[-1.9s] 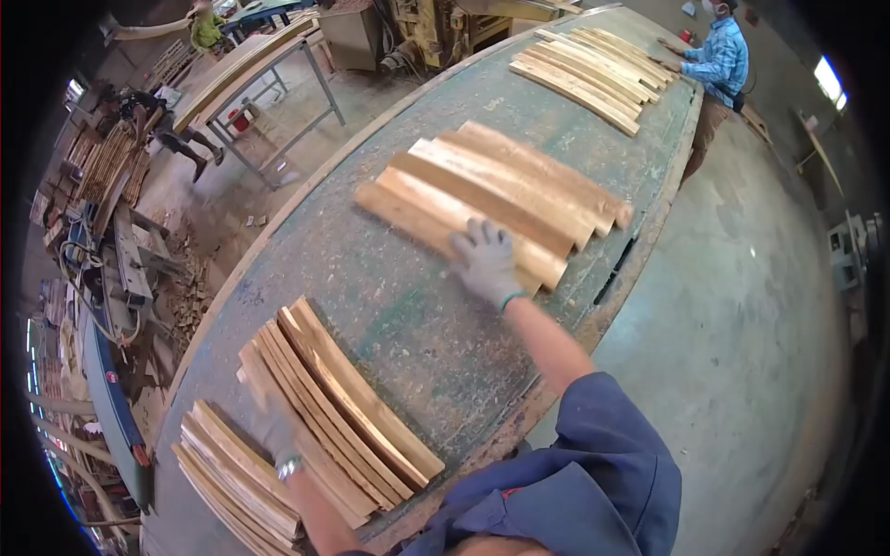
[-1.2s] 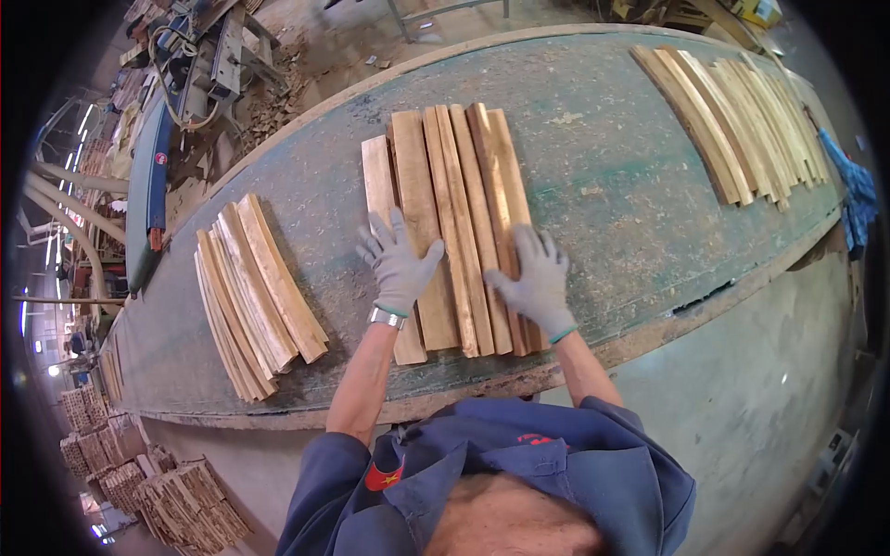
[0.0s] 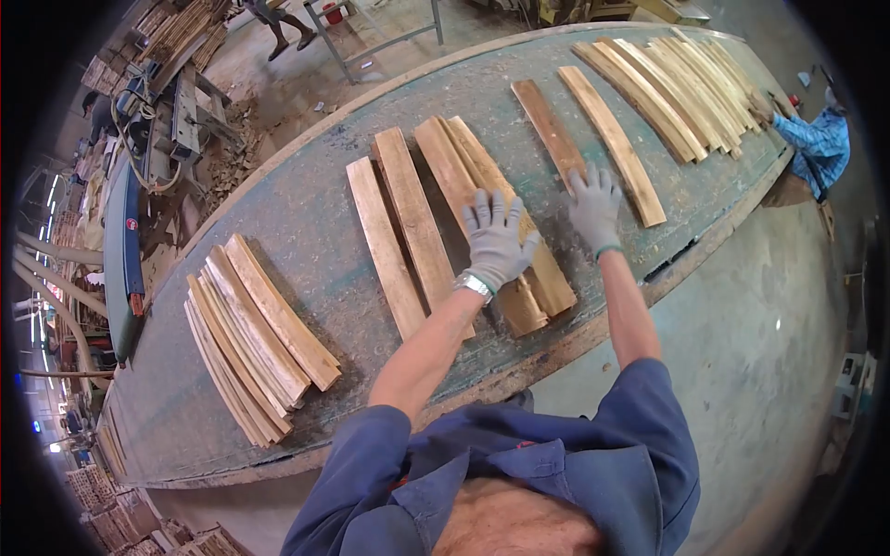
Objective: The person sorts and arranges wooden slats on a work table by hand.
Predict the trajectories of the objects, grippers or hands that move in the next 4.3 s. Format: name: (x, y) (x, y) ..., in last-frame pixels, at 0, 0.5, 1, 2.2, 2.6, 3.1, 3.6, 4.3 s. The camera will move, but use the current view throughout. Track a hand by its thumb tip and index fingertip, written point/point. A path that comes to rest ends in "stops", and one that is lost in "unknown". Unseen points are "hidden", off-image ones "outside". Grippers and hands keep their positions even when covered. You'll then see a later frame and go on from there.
dark brown wooden slat: (563, 156) (583, 164) (583, 164) (583, 164) hidden hidden hidden hidden
pale knotted wooden slat: (515, 208) (511, 188) (555, 155) (519, 111) hidden hidden hidden hidden
tan wooden slat: (476, 227) (453, 231) (442, 243) (493, 147) hidden hidden hidden hidden
light brown wooden slat: (421, 229) (421, 229) (384, 249) (470, 178) (474, 185) (479, 195) (484, 207) (484, 207)
pale pinkish wooden slat: (385, 250) (385, 250) (360, 270) (450, 189) (463, 192) (480, 196) (497, 200) (497, 200)
beige wooden slat: hidden hidden hidden (422, 196) (442, 197) (467, 197) (492, 199) (492, 199)
yellowish speckled wooden slat: (282, 313) (282, 313) (282, 313) (282, 313) (282, 313) (265, 317) (307, 333) (282, 363)
dark brown wooden slat: hidden hidden hidden hidden hidden hidden (269, 315) (327, 318)
whitish wooden slat: hidden hidden hidden hidden hidden (257, 321) (257, 321) (313, 306)
left hand: (531, 235)/(513, 197) (505, 238)/(489, 202) (401, 250)/(384, 221) (432, 223)/(420, 202) (238, 312)/(213, 304) (246, 322)/(218, 325) (293, 334)/(268, 313) (252, 342)/(228, 327)
right hand: (567, 195)/(574, 170) (543, 271)/(549, 241) (571, 220)/(587, 197) (435, 267)/(445, 235) (534, 198)/(548, 174) (294, 362)/(295, 320) (364, 371)/(369, 340) (327, 382)/(331, 332)

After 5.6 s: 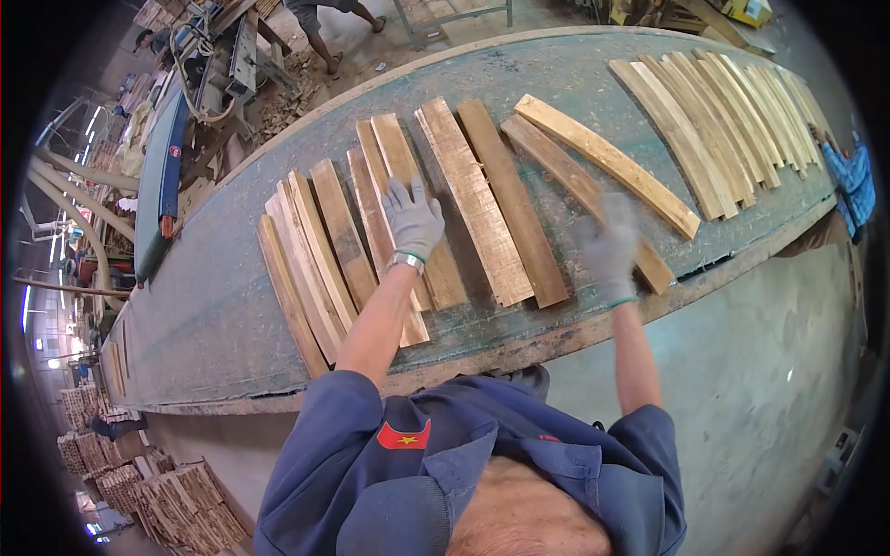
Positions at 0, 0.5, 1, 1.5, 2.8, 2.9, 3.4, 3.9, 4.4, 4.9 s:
yellowish speckled wooden slat: (612, 163) (612, 163) (612, 163) (612, 163) (562, 176) (563, 171) (583, 157) (557, 169) (531, 191) (531, 191)
brown curved wooden slat: (591, 195) (521, 194) stops
light curved wooden slat: (382, 229) (548, 136) (621, 122) (622, 158) (605, 173) (605, 170) (627, 156) stops
tan wooden slat: (421, 211) (438, 234) (458, 216) (460, 221) (450, 222) (450, 222) (450, 222) (450, 222) (450, 222) (472, 208)
light tan wooden slat: hidden (412, 241) (412, 241) (412, 241) (412, 241) (412, 241) (412, 241) (412, 241) (412, 241) (450, 224)
pinkish-brown wooden slat: hidden (384, 243) (384, 243) (384, 243) (384, 243) (384, 243) (384, 243) (384, 243) (384, 243) (425, 225)
wooden slat with gray stain: (343, 243) (343, 243) (343, 243) (343, 243) (343, 243) (343, 243) (343, 243) (343, 243) (343, 243) (386, 220)
golden curved wooden slat: (323, 257) (323, 257) (323, 257) (323, 257) (323, 257) (314, 265) (315, 260) (296, 257) (300, 244) (302, 261)
cream wooden slat: hidden hidden hidden hidden hidden hidden hidden hidden (264, 254) (266, 277)
orange-brown wooden slat: (289, 299) (289, 299) (289, 299) (289, 299) (289, 299) (289, 299) (276, 297) (261, 285) (253, 297) (253, 297)
left hand: (435, 201)/(413, 178) (466, 234)/(434, 207) (495, 222)/(472, 187) (492, 226)/(469, 191) (390, 261)/(373, 228) (360, 261)/(338, 233) (313, 272)/(299, 250) (294, 267)/(275, 249) (298, 260)/(278, 235) (288, 285)/(278, 262)
right hand: (580, 221)/(601, 197) (589, 218)/(591, 168) (669, 183)/(672, 161) (643, 238)/(652, 220) (599, 271)/(622, 231) (609, 259)/(623, 216) (626, 232)/(651, 195) (596, 234)/(615, 213) (349, 296)/(346, 260) (384, 255)/(379, 237)

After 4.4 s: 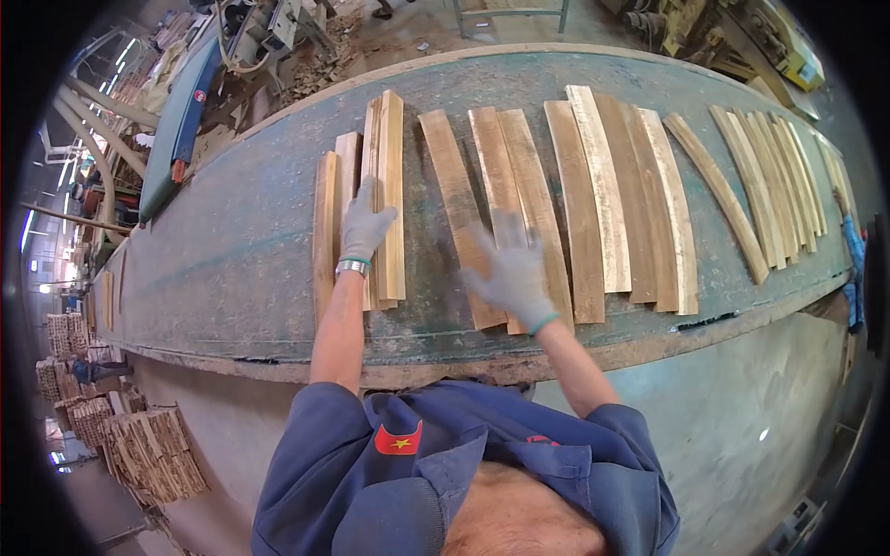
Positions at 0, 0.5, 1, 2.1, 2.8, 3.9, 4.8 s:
tan wooden slat: (580, 211) (606, 205) (614, 201) stops
light tan wooden slat: (537, 215) (583, 215) (590, 211) (590, 211) (590, 211) hidden hidden
pinkish-brown wooden slat: (501, 208) (558, 209) (564, 207) (564, 207) (564, 207) hidden hidden
wooden slat with gray stain: (460, 218) (520, 193) stops
golden curved wooden slat: (392, 195) (390, 215) (454, 216) (485, 206) (525, 201) stops
brown wooden slat: hidden (356, 230) (405, 229) stops
smooth tan wooden slat: hidden (354, 229) (397, 245) (398, 225) (376, 225) (446, 207) (446, 207)
cream wooden slat: (348, 195) (340, 224) (347, 235) (347, 235) (357, 238) (421, 217) (421, 217)
orange-brown wooden slat: (325, 234) (325, 234) (325, 234) (322, 262) (335, 249) (392, 226) (565, 205)
left hand: (393, 211)/(369, 177) (376, 239)/(362, 208) (401, 243)/(383, 219) (331, 254)/(317, 233) (341, 237)/(333, 214) (402, 225)/(393, 197) (583, 210)/(574, 182)
right hand: (471, 266)/(480, 224) (509, 230)/(510, 208) (444, 261)/(459, 227) (469, 302)/(489, 276) (366, 319)/(363, 301) (535, 363)/(545, 376) (501, 371)/(519, 377)

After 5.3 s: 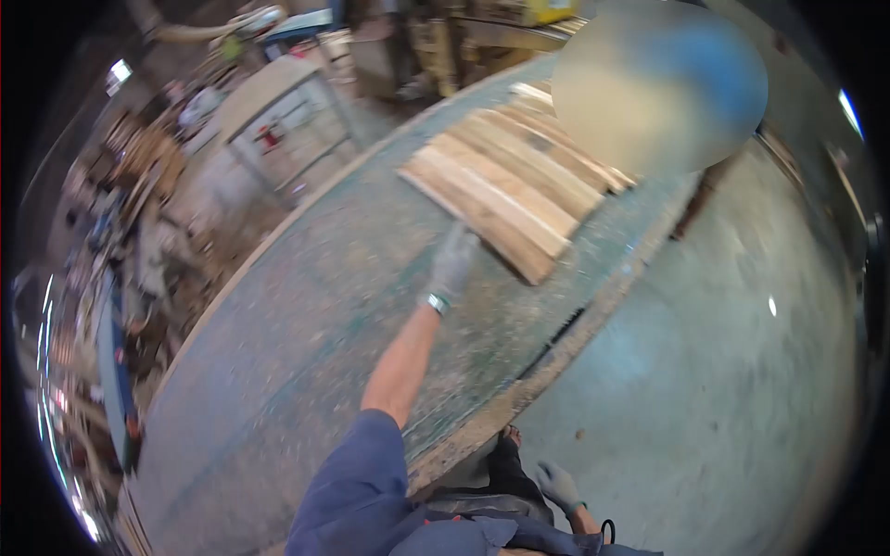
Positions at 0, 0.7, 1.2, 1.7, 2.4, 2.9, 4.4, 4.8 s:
left hand: (479, 241)/(471, 224) outside outside outside outside outside outside outside
right hand: (534, 473)/(538, 464) (497, 473)/(504, 469) (463, 481)/(470, 475) (465, 484)/(471, 479) (473, 486)/(479, 481) (464, 491)/(470, 487) (443, 497)/(448, 492) (441, 497)/(446, 492)

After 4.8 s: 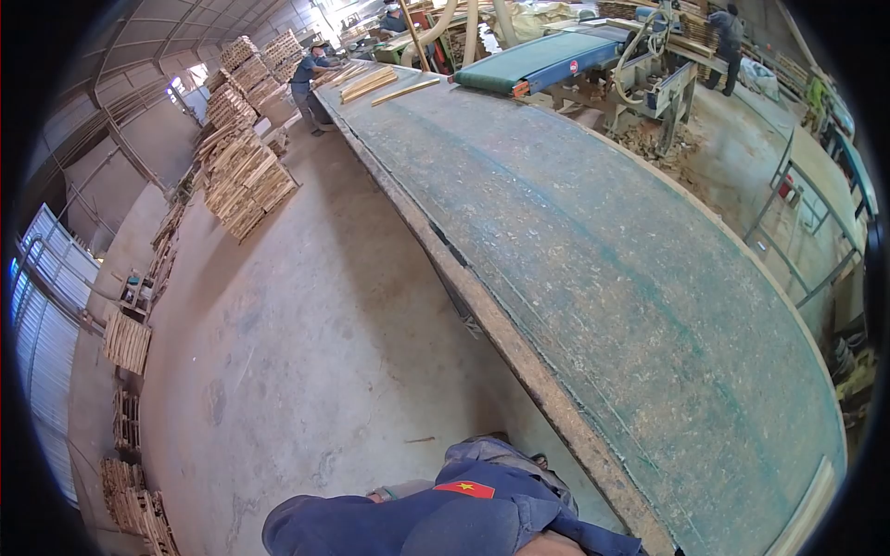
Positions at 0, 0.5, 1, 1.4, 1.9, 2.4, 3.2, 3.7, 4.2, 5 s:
honey-colored wooden slat: (405, 92) (405, 92) (405, 92) (405, 92) (405, 92) (405, 92) (405, 92) (405, 92) (406, 98) (424, 117)
left hand: (442, 481)/(444, 475) (435, 462)/(439, 457) (385, 477)/(394, 473) (321, 443)/(336, 442) (301, 387)/(312, 387) (299, 335)/(302, 342) (280, 258)/(281, 266) (305, 187)/(308, 191) (307, 150)/(308, 153) (359, 87)/(361, 84)
right hand: (555, 500)/(555, 499) (567, 490)/(567, 490) (523, 487)/(524, 487) unknown

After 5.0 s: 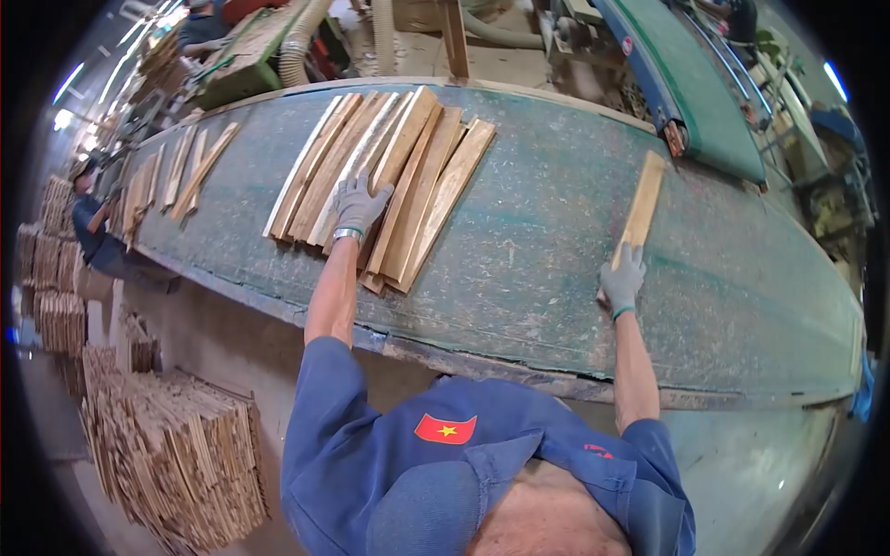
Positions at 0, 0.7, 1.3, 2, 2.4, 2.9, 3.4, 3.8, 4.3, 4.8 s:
honey-colored wooden slat: (638, 222) (637, 280) (637, 280) (637, 280) (637, 280) (637, 280) (666, 280) (656, 274) (616, 280) (657, 298)
light tan curved wooden slat: hidden (547, 227) (594, 251) (634, 276) (634, 276) (634, 276) (634, 276) (634, 276) (605, 278) (652, 288)
pale curved wooden slat: hidden (526, 230) (557, 219) (599, 242) (599, 254) (599, 254) (599, 254) (599, 254) (590, 259) (629, 271)
pinkish-tan wooden slat: hidden hidden (535, 277) (535, 277) (553, 263) (547, 267) (549, 267) (549, 267) (559, 276) (595, 286)
two-tone pale wooden slat: hidden (487, 233) (528, 248) (482, 245) (485, 243) (492, 245) (500, 237) (506, 239) (537, 253) (573, 260)
left hand: (391, 189)/(364, 171) (484, 261)/(464, 230) (496, 263)/(485, 216) (467, 268)/(468, 251) (469, 264)/(465, 243) (477, 260)/(480, 246) (485, 259)/(501, 261) (493, 266)/(494, 243) (521, 283)/(515, 270) (581, 368)/(599, 343)
right hand: (606, 266)/(626, 244) (515, 270)/(530, 246) (554, 286)/(575, 260) (580, 301)/(596, 283) (546, 310)/(550, 266) (556, 296)/(578, 278) (661, 321)/(684, 308) (655, 317)/(667, 305) (603, 322)/(625, 311) (634, 341)/(661, 333)

